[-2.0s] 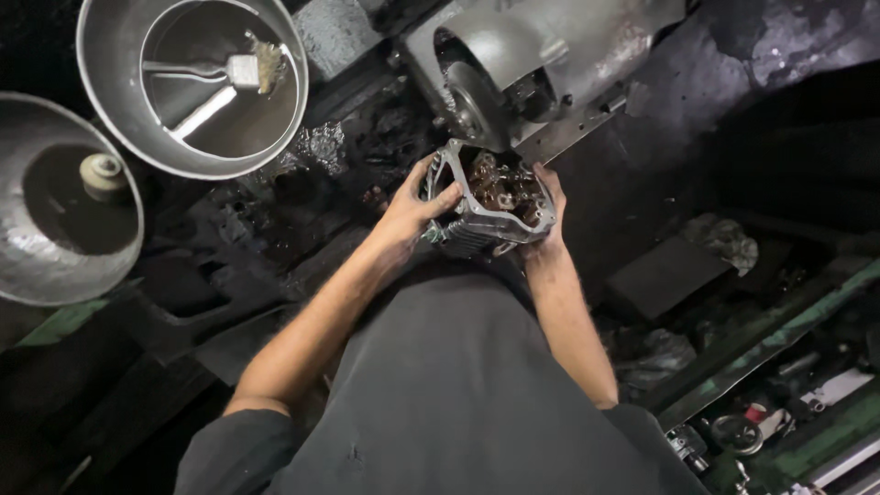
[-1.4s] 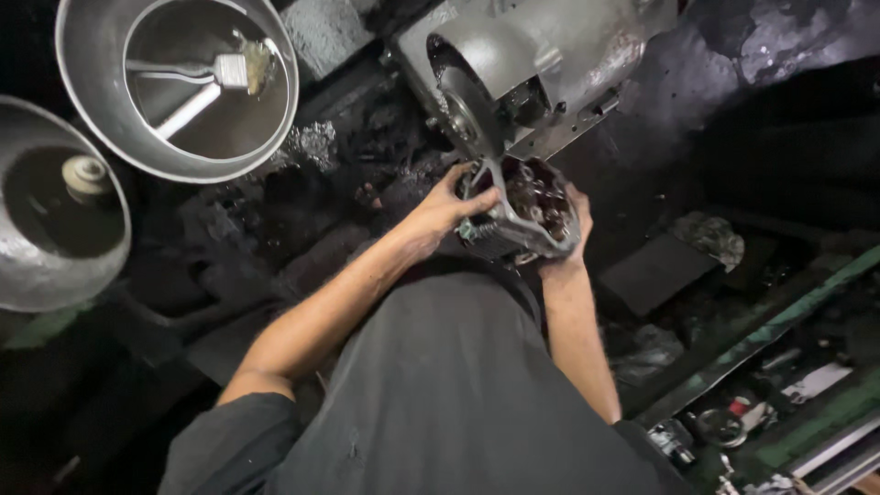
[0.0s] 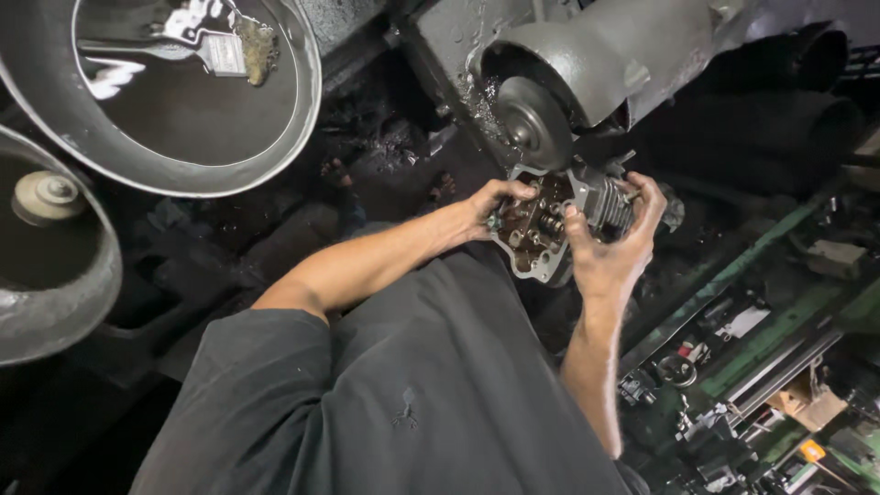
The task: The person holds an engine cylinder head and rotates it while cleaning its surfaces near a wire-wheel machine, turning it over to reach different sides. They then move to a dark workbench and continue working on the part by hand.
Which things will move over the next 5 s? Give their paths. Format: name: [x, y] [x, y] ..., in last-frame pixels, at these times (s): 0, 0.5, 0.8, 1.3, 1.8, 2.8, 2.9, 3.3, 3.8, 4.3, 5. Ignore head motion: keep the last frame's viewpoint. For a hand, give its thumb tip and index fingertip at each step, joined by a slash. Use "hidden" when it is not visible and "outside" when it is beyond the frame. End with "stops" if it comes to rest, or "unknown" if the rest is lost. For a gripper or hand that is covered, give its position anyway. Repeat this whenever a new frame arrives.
finned aluminium cylinder head: [561, 220] [571, 227] [553, 227] [545, 222] [559, 255] [577, 247] [580, 238] [575, 225] [549, 215] [543, 216] [585, 229]
left hand: [528, 193]/[551, 204] [529, 199]/[563, 209] [511, 209]/[537, 214] [506, 199]/[535, 208] [524, 220]/[552, 227] [523, 229]/[545, 227] [529, 222]/[552, 230] [531, 206]/[559, 204] [508, 198]/[539, 199] [505, 206]/[533, 207] [525, 206]/[558, 219]
right hand: [568, 211]/[634, 177] [569, 216]/[650, 173] [550, 206]/[628, 162] [544, 204]/[619, 163] [568, 335]/[633, 261] [569, 299]/[644, 237] [577, 284]/[650, 226] [575, 251]/[640, 190] [551, 223]/[616, 168] [547, 213]/[592, 170] [578, 258]/[659, 194]

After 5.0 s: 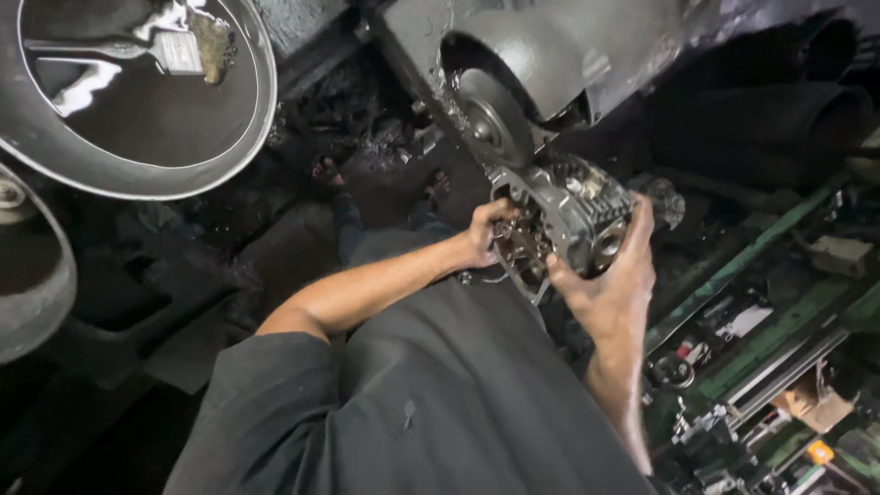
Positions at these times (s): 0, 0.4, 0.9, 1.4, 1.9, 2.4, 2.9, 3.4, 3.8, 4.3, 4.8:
finned aluminium cylinder head: [561, 226] [537, 216] [578, 237] [668, 265] [630, 264] [591, 223] [574, 212] [543, 201] [535, 188] [551, 184] [600, 236]
left hand: [504, 203]/[539, 216] [495, 196]/[524, 202] [525, 227]/[536, 181] [605, 273]/[616, 204] [568, 260]/[580, 206] [532, 219]/[526, 177] [514, 187]/[535, 184] [483, 170]/[531, 177] [475, 168]/[523, 173] [486, 166]/[535, 170] [521, 233]/[539, 191]
right hand: [547, 256]/[629, 188] [530, 224]/[590, 170] [597, 288]/[665, 221] [709, 285]/[717, 201] [688, 339]/[672, 235] [608, 280]/[661, 214] [560, 258]/[649, 205] [534, 218]/[594, 163] [521, 195]/[590, 137] [534, 200]/[605, 139] [615, 315]/[684, 244]

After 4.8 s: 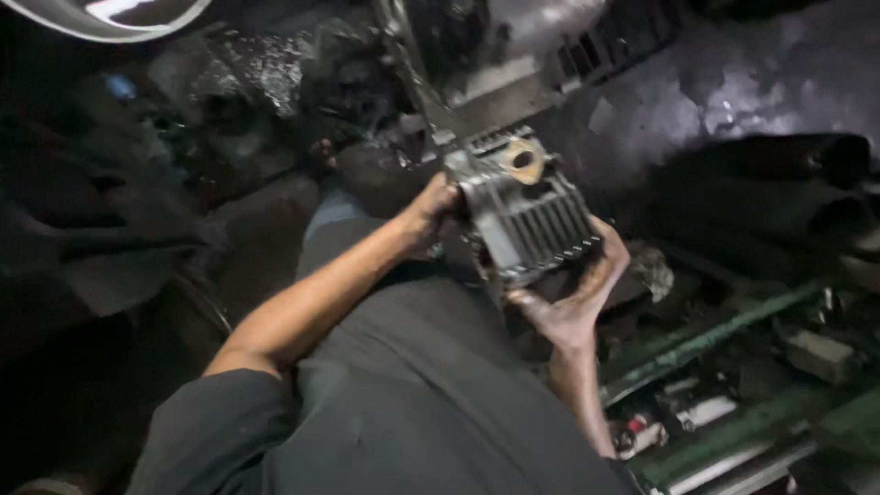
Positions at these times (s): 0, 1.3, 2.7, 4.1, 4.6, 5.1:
finned aluminium cylinder head: [523, 213] [375, 345] [701, 290] hidden hidden [666, 185]
left hand: [446, 196]/[483, 170] [312, 312]/[370, 289] [642, 262]/[631, 231] unknown
right hand: [511, 292]/[600, 230] [420, 357]/[424, 341] [729, 340]/[792, 306] unknown

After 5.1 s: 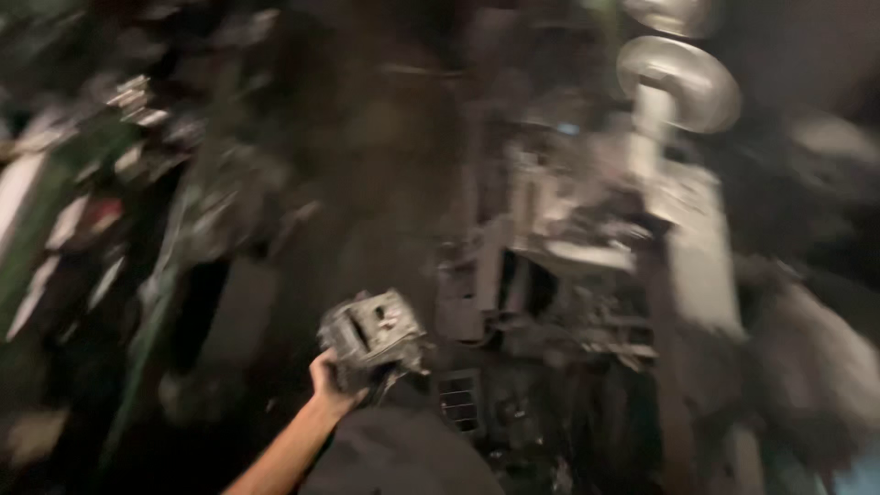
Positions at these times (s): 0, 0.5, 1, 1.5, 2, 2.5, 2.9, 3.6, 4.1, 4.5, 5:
finned aluminium cylinder head: [373, 340] [276, 269] [194, 218] [104, 228] [238, 150] outside outside [481, 123] [490, 148] [477, 162] [480, 155]
left hand: [341, 353]/[361, 339] [289, 318]/[300, 305] [193, 279]/[200, 272] [125, 241]/[133, 238] [247, 174]/[257, 178] [311, 13]/[323, 25] outside [470, 130]/[465, 138] [492, 164]/[479, 171] [475, 184]/[466, 187] [508, 180]/[505, 181]
right hand: [829, 434]/[853, 436] [360, 288]/[359, 271] [335, 217]/[335, 206] [380, 150]/[381, 148] [427, 77]/[429, 79] [407, 33]/[410, 42] [407, 37]/[406, 42] [489, 160]/[479, 162] [499, 171]/[499, 177] [486, 173]/[492, 180] [515, 175]/[531, 185]

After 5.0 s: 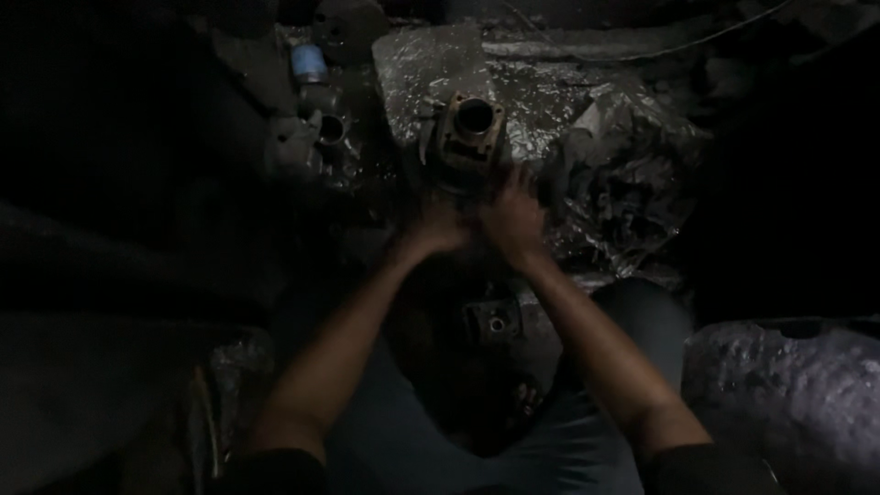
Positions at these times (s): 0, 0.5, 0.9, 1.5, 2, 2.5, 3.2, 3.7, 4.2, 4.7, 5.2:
dark engine cylinder block with round bore: [469, 135] [469, 132] [459, 149] [475, 137] [463, 118] [464, 101] [469, 140] [476, 153] [468, 150] [467, 157] [470, 174]
left hand: [477, 219]/[465, 225] [454, 175]/[454, 145] [472, 143]/[464, 96] [478, 104]/[473, 97] [463, 75]/[463, 67] [471, 69]/[474, 65] [469, 81]/[460, 60] [467, 117]/[461, 105] [466, 116]/[477, 113] [468, 124]/[475, 118] [465, 132]/[471, 118]
right hand: [488, 207]/[512, 164] [486, 158]/[473, 99] [448, 126]/[461, 74] [456, 110]/[462, 75] [452, 90]/[455, 62] [461, 76]/[463, 58] [459, 89]/[472, 62] [457, 108]/[468, 90] [456, 113]/[464, 89] [450, 125]/[466, 96] [453, 127]/[462, 97]

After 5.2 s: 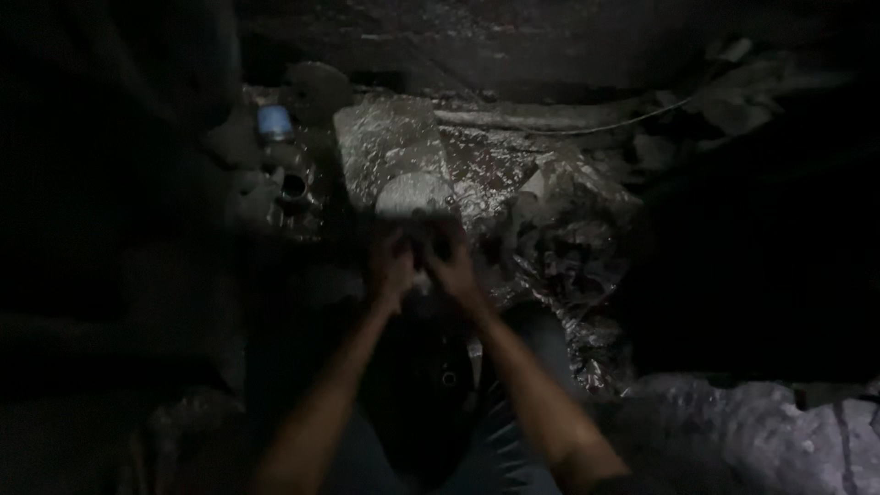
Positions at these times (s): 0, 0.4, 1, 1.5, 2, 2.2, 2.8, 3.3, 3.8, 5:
dark engine cylinder block with round bore: [419, 249] [402, 205] [419, 257] [419, 255] [415, 264] [417, 185] [410, 161] [411, 172] [414, 219] [289, 167]
left hand: [417, 207]/[424, 194] [401, 167]/[407, 167] [419, 219]/[428, 211] [412, 224]/[423, 213] [404, 223]/[405, 207] [412, 156]/[413, 155] [399, 132]/[396, 125] [403, 135]/[411, 141] [407, 191]/[409, 186] [255, 201]/[314, 164]
right hand: [405, 205]/[413, 178] [390, 178]/[398, 154] [407, 217]/[416, 195] [405, 216]/[417, 190] [397, 230]/[408, 202] [410, 165]/[416, 145] [398, 142]/[405, 121] [399, 144]/[404, 128] [406, 205]/[423, 164] [451, 220]/[443, 183]

